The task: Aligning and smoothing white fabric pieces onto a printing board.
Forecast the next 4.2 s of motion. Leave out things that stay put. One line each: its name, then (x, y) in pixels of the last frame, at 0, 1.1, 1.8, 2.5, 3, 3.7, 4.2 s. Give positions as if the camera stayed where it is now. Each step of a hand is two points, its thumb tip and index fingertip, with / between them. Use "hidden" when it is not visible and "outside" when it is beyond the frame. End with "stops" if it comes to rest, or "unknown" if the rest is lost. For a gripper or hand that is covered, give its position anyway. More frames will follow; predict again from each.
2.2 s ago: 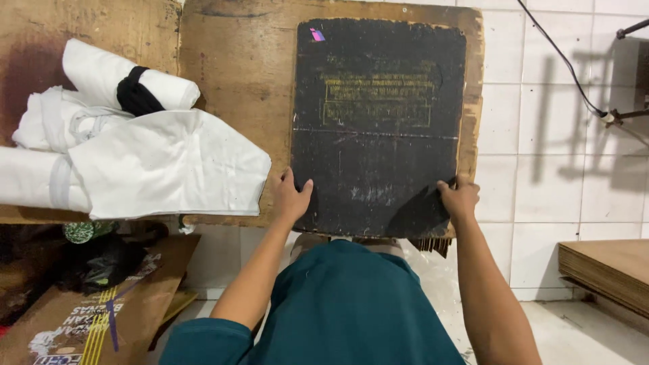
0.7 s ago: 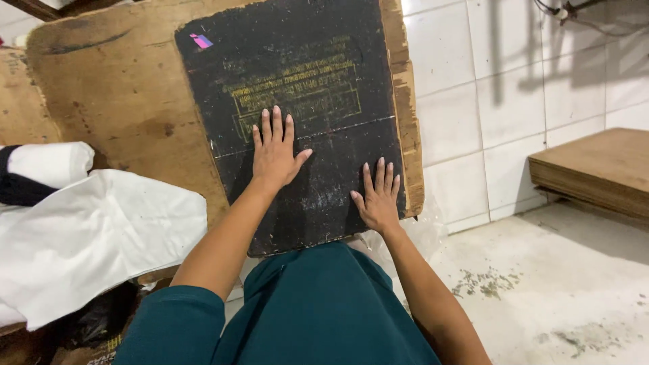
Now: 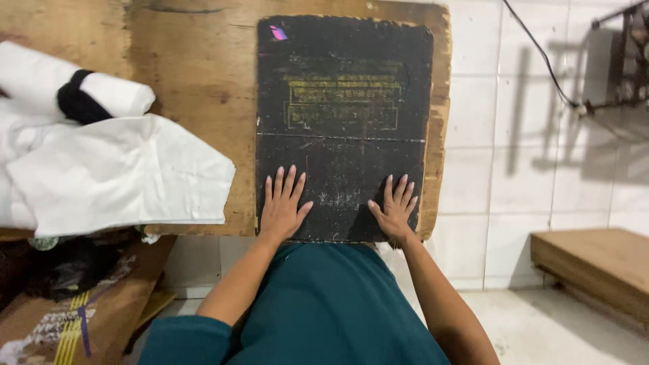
white fabric sleeve piece: (122, 177) (135, 172) (134, 175) (140, 172) outside (232, 342) (247, 350)
left hand: (313, 202)/(305, 173) (212, 226)/(207, 215) (214, 215)/(210, 213) (164, 199)/(166, 196) outside (255, 360)/(251, 350) outside
right hand: (369, 200)/(389, 174) (392, 208)/(411, 191) (370, 286)/(380, 280) (361, 265)/(369, 259) (386, 246)/(388, 246) outside/(262, 333) outside

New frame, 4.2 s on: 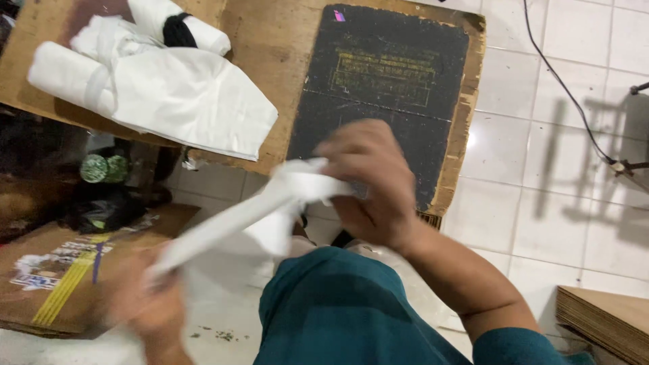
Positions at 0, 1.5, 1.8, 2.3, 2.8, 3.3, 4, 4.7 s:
white fabric sleeve piece: (253, 213) (399, 37) (395, 31) (381, 74) (381, 84) (381, 73) stops
left hand: (206, 259)/(192, 250) outside (318, 28)/(318, 30) (318, 82)/(313, 70) (321, 54)/(315, 49) (313, 46)/(307, 44) (317, 86)/(318, 84) (318, 83)/(318, 82)
right hand: (314, 201)/(308, 188) (502, 39)/(490, 45) (478, 54)/(471, 60) (436, 98)/(449, 96) (448, 71)/(455, 67) (446, 75)/(463, 70) (438, 116)/(441, 113) (437, 120)/(438, 117)

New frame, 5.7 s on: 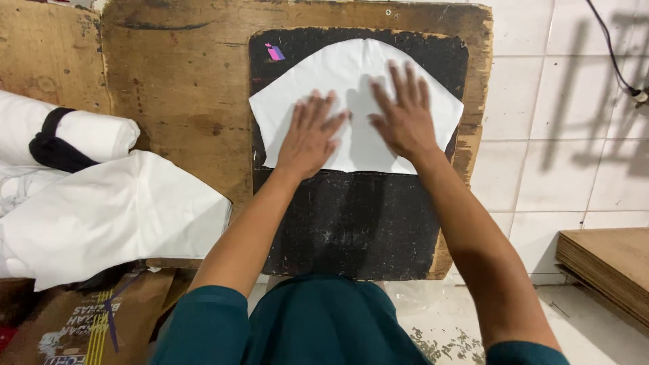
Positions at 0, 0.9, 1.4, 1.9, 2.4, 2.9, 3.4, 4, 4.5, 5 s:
black board with hexagon logo: hidden hidden hidden hidden hidden hidden hidden (459, 191) (489, 190) (635, 323)
left hand: (335, 142)/(345, 112) (340, 136)/(337, 103) (310, 158)/(295, 126) (308, 151)/(284, 121) (288, 237)/(259, 210) (272, 292)/(243, 271) (360, 286)/(342, 249) (369, 281)/(348, 242) (371, 277)/(346, 241) outside/(523, 349)
right hand: (371, 120)/(371, 85) (347, 133)/(344, 98) (343, 74)/(344, 31) (347, 98)/(357, 63) (392, 199)/(426, 173) (400, 198)/(417, 172) (451, 287)/(447, 286) (452, 221)/(444, 211) (492, 220)/(484, 216) outside

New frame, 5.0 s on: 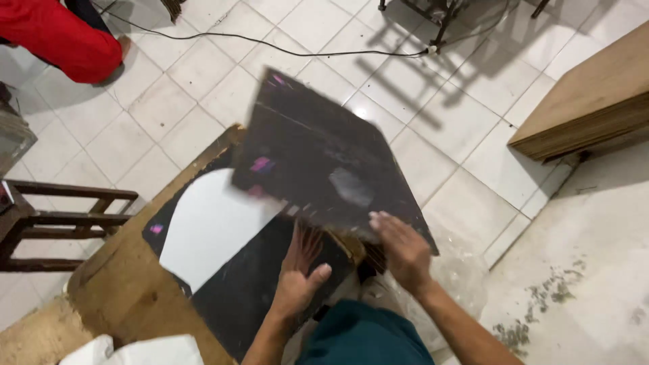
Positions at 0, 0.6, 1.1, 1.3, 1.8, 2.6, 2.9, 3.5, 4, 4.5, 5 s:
black board with hexagon logo: (324, 162) (275, 228) (248, 192) (258, 130) (369, 209) (275, 221) (259, 230) (251, 227) (246, 234) stops
left hand: (326, 260)/(306, 226) (248, 350)/outside outside/(227, 355) outside outside (223, 324)/(230, 322) (218, 327)/(226, 325) (217, 332)/(210, 332) (219, 334)/(207, 336) (222, 335)/(208, 335) (218, 329)/(206, 332)
right hand: (382, 230)/(374, 217) (373, 224)/(364, 221) (360, 195)/(348, 189) (380, 145)/(382, 148) outside/(157, 347) (370, 203)/(377, 206) (338, 209)/(350, 223) (335, 210)/(340, 201) (327, 224)/(329, 210) (327, 230)/(334, 224) (309, 226)/(322, 209)

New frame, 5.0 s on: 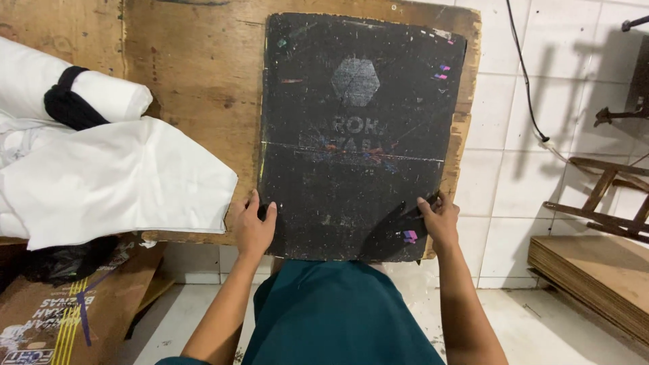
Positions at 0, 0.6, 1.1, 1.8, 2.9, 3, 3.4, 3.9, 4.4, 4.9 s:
white fabric sleeve piece: (122, 182) (122, 182) (122, 182) (122, 182) (131, 180) (127, 181) (62, 198) (168, 220) (247, 202) (300, 141)
left hand: (275, 206)/(257, 193) (289, 175)/(276, 157) (360, 166)/(344, 131) (269, 191)/(266, 175) (174, 232)/(174, 218) (161, 235)/(165, 224) (25, 229)/(33, 229) (41, 323)/(41, 310) (142, 302)/(136, 291) (148, 109)/(147, 119)
right hand: (417, 199)/(436, 193) (402, 207)/(435, 186) (379, 210)/(420, 185) (390, 213)/(422, 196) (403, 286)/(412, 279) (420, 279)/(428, 272) (273, 252)/(275, 226) (144, 284)/(149, 251) (260, 226)/(269, 196) (431, 167)/(426, 158)

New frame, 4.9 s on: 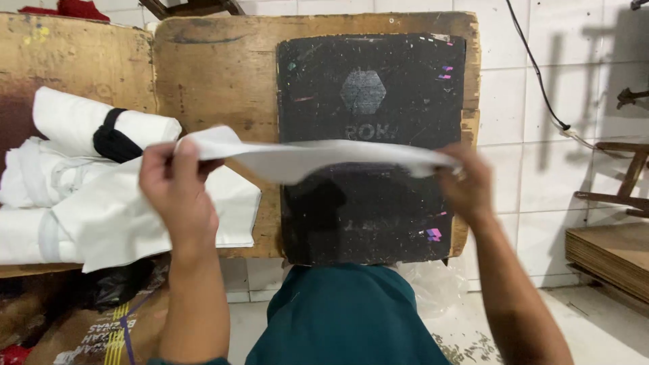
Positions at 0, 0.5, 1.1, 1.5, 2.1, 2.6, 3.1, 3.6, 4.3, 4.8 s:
white fabric sleeve piece: (314, 157) (384, 66) (368, 95) (368, 97) (368, 98) (367, 91) (367, 96) (364, 96) (365, 100) (368, 102)
left hand: (186, 143)/(185, 152) (267, 73)/(262, 62) (299, 133)/(282, 110) (295, 96)/(276, 87) (282, 90)/(276, 93) (298, 120)/(281, 102) (298, 139)/(297, 133) (294, 143)/(295, 139) (295, 148)/(294, 146) (296, 148)/(295, 147)
right hand: (439, 168)/(433, 160) (518, 56)/(510, 43) (441, 121)/(453, 103) (449, 89)/(455, 79) (460, 88)/(465, 87) (438, 137)/(445, 139) (442, 140)/(445, 137) (440, 148)/(442, 143) (441, 155)/(442, 151) (441, 156)/(442, 152)

